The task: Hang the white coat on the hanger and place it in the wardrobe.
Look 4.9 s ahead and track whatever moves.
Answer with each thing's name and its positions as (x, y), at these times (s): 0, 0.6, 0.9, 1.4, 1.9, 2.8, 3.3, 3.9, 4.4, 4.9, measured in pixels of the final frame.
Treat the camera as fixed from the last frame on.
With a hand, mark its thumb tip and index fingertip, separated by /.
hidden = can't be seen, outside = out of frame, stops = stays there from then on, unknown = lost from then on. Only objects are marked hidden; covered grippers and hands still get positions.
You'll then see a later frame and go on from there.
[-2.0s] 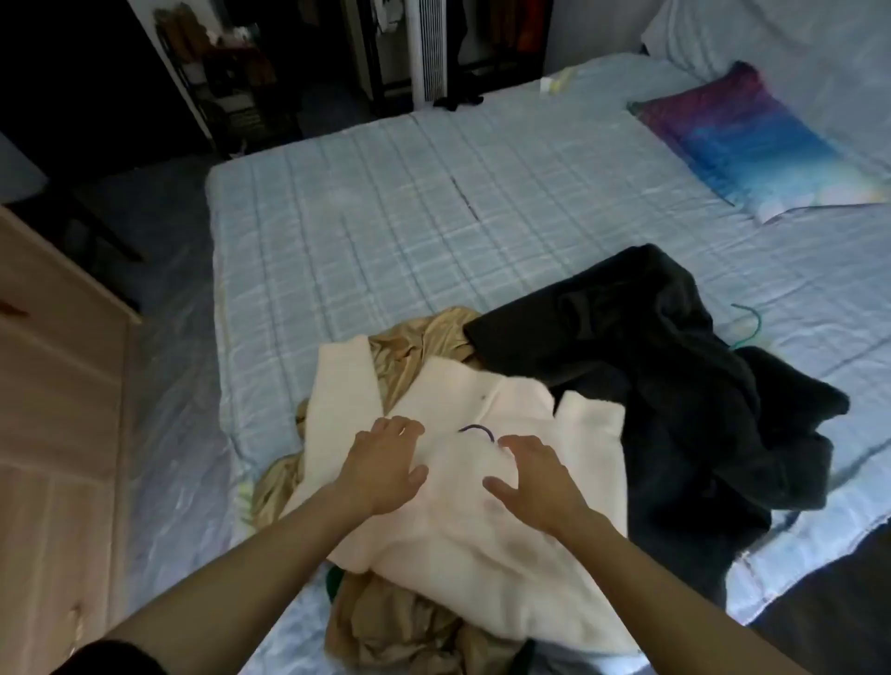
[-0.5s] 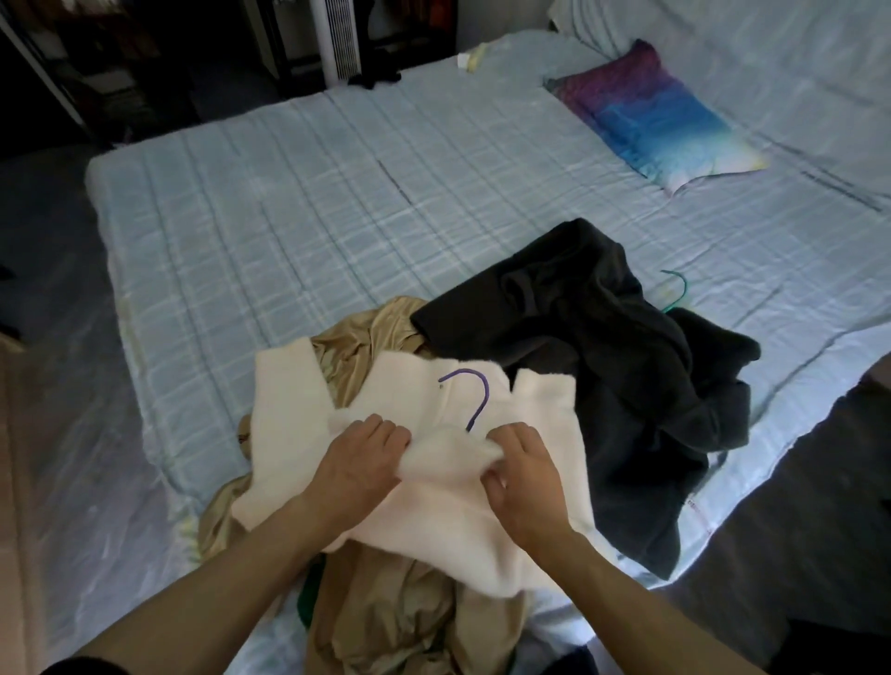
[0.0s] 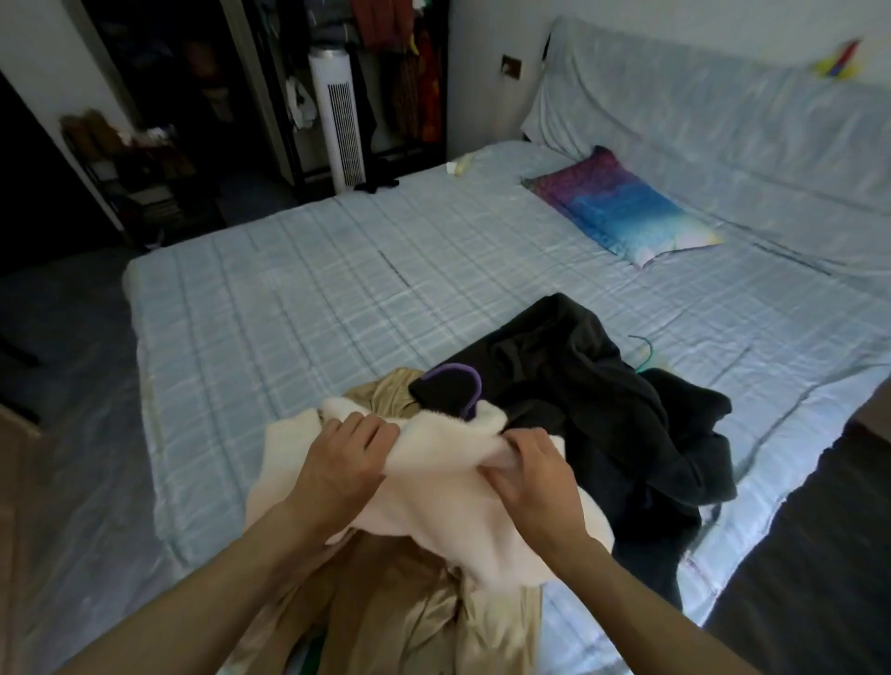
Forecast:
white coat on purple hanger: (439, 494) (454, 425) (442, 396) (465, 401) (489, 427) (416, 412) (338, 424) (237, 481) (243, 504) (267, 517)
left hand: (379, 448)/(385, 440) (372, 315)/(345, 302) (274, 72)/(237, 10) (240, 186)/(229, 123) (308, 173)/(305, 187) (395, 199)/(358, 173) (351, 280)/(331, 221) (170, 316)/(186, 291) (35, 290)/(18, 276) (47, 353)/outside
right hand: (482, 463)/(499, 443) (524, 331)/(558, 347) (616, 105)/(630, 140) (598, 144)/(632, 156) (540, 248)/(646, 248) (379, 262)/(394, 248) (356, 339)/(352, 327) (401, 292)/(365, 260) (388, 334)/(367, 309) (451, 259)/(432, 204)

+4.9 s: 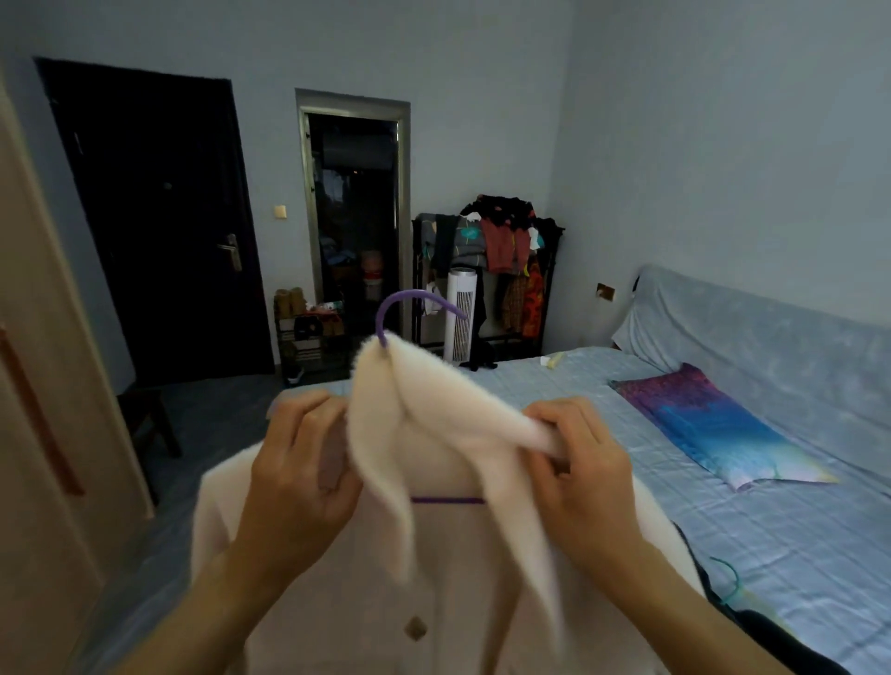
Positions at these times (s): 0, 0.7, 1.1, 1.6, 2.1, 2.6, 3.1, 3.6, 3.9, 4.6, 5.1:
white coat on purple hanger: (432, 550) (524, 577) outside hidden hidden hidden hidden hidden hidden hidden hidden
left hand: (367, 449)/(346, 402) (366, 423)/(343, 385) (175, 659)/(192, 564) unknown
right hand: (536, 445)/(531, 417) (571, 390)/(562, 383) (495, 435)/(482, 423) outside unknown

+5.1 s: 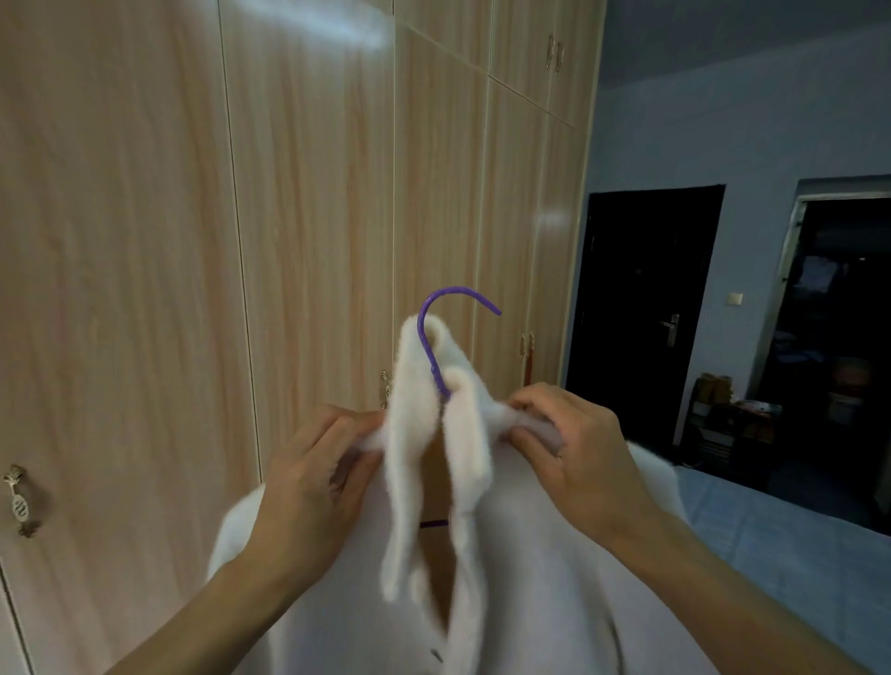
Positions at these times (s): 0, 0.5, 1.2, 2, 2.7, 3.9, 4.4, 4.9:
white coat on purple hanger: (445, 557) (348, 554) (19, 641) outside outside outside outside outside
light wooden wardrobe door: (114, 341) (114, 341) (114, 341) (114, 341) (144, 350) (158, 351) (166, 351) (196, 353)
left hand: (372, 444)/(382, 423) (273, 455)/(290, 426) outside outside outside outside outside outside
right hand: (503, 427)/(506, 410) (414, 425)/(416, 416) (112, 505)/(105, 484) outside outside outside (28, 527)/outside (124, 539)/(57, 511)

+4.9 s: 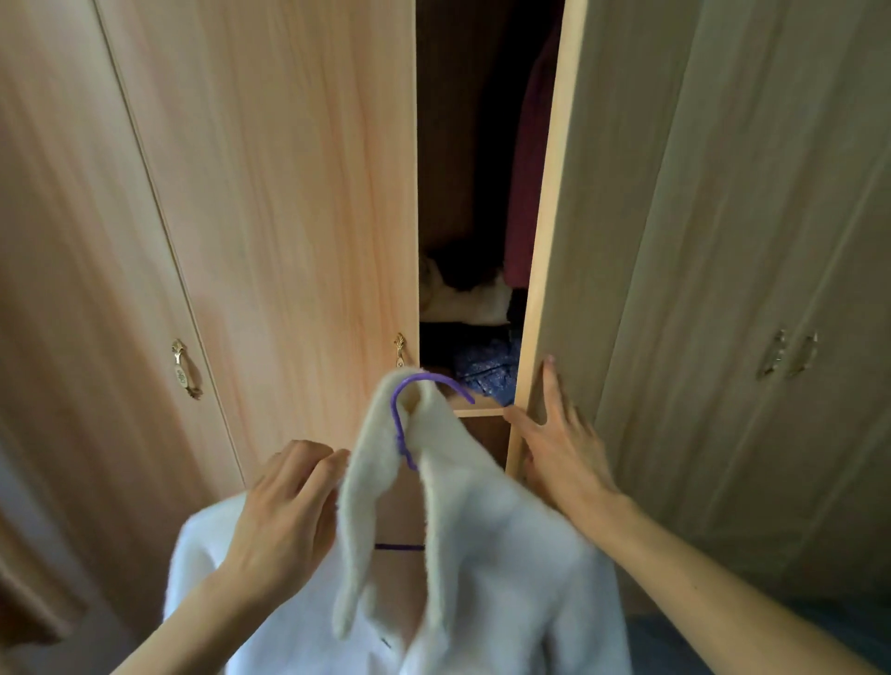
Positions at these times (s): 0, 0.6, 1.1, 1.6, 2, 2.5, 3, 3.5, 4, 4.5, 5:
white coat on purple hanger: (411, 571) (573, 614) (624, 631) (546, 604) (486, 548) (435, 445) (453, 416) (475, 375) (479, 389) (443, 442) (376, 516)
light wooden wardrobe door: (592, 264) (694, 269) (742, 266) stops
light wooden wardrobe door: (292, 250) (292, 250) (292, 250) (292, 250) (292, 250) (292, 250) (292, 250) (279, 193) (291, 201) (285, 214) (193, 208)
left hand: (334, 480)/(350, 456) (501, 485)/(515, 468) (532, 483)/(539, 474) (452, 492)/(475, 467) (424, 465)/(443, 450) (386, 390)/(401, 376) (413, 318)/(423, 322) (420, 291)/(434, 264) (421, 303)/(435, 273) (380, 342)/(402, 308) (268, 404)/(281, 390)
right hand: (541, 442)/(498, 395) (733, 515)/(706, 454) (742, 505)/(743, 459) (632, 528)/(621, 494) (555, 467)/(558, 464) (502, 395)/(501, 377) (513, 363)/(517, 348) (520, 322)/(524, 312) (515, 331)/(518, 319) (497, 368)/(501, 350) (440, 416)/(442, 393)

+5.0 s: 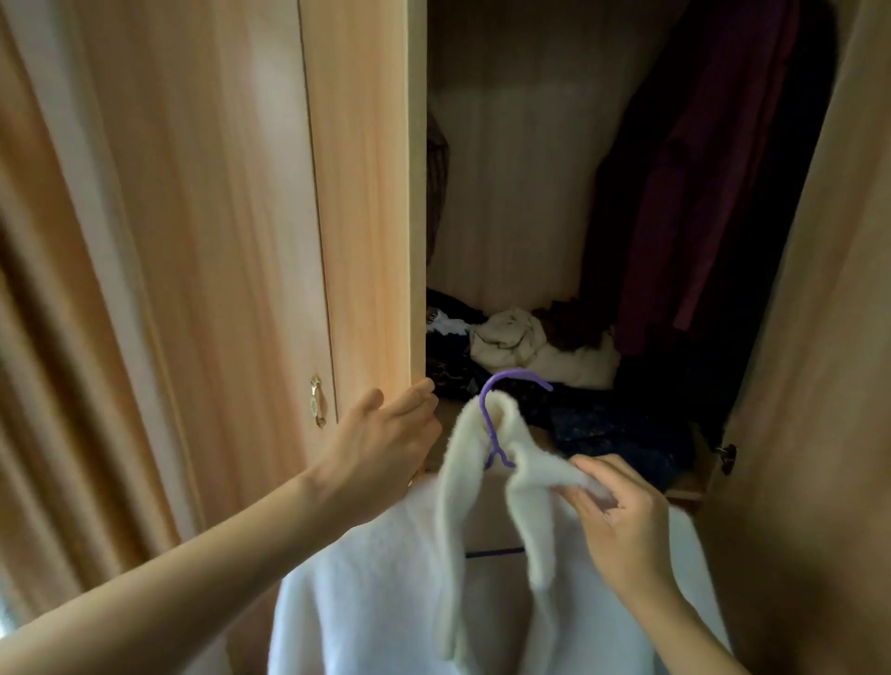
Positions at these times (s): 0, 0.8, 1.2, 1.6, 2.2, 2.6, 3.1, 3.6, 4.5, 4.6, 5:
white coat on purple hanger: (494, 578) (336, 591) (344, 582) (357, 568) (431, 391) (488, 290) (468, 209) (432, 159) (417, 116) (415, 107) (411, 78)
light wooden wardrobe door: (373, 278) (230, 256) outside stops
left hand: (410, 450)/(420, 438) (166, 465)/(158, 448) (177, 464)/(178, 444) (266, 486)/(283, 455) (365, 284)/(380, 267) (442, 195)/(449, 176) (431, 123)/(421, 106) (397, 65)/(391, 52) (403, 51)/(421, 24) (406, 42)/(420, 16) (411, 7)/outside
right hand: (563, 486)/(566, 463) (417, 472)/(419, 444) (417, 465)/(419, 442) (432, 440)/(434, 418) (500, 282)/(508, 269) (546, 201)/(552, 185) (535, 151)/(532, 132) (489, 83)/(488, 65) (455, 42)/(455, 36) (452, 35)/(454, 29) (441, 4)/outside

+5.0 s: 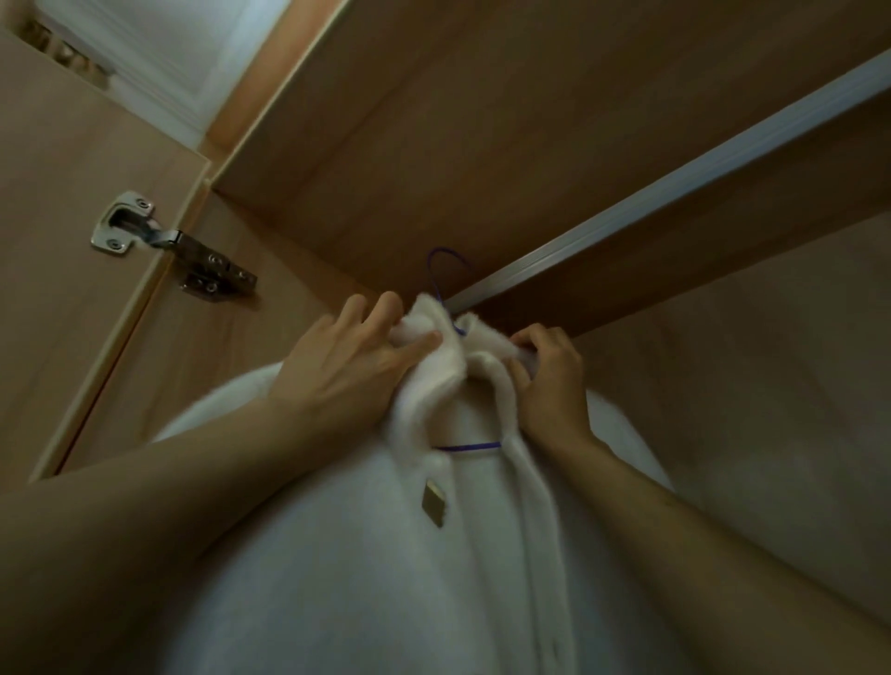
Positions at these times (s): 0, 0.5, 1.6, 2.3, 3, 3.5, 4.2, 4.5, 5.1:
white coat on purple hanger: (439, 508) (438, 534) outside outside outside outside outside outside hidden
left hand: (418, 376)/(444, 322) (436, 426)/(460, 372) outside/(427, 578) outside/(438, 655) unknown
right hand: (509, 357)/(508, 347) (518, 403)/(517, 386) (502, 640)/(495, 585) outside unknown

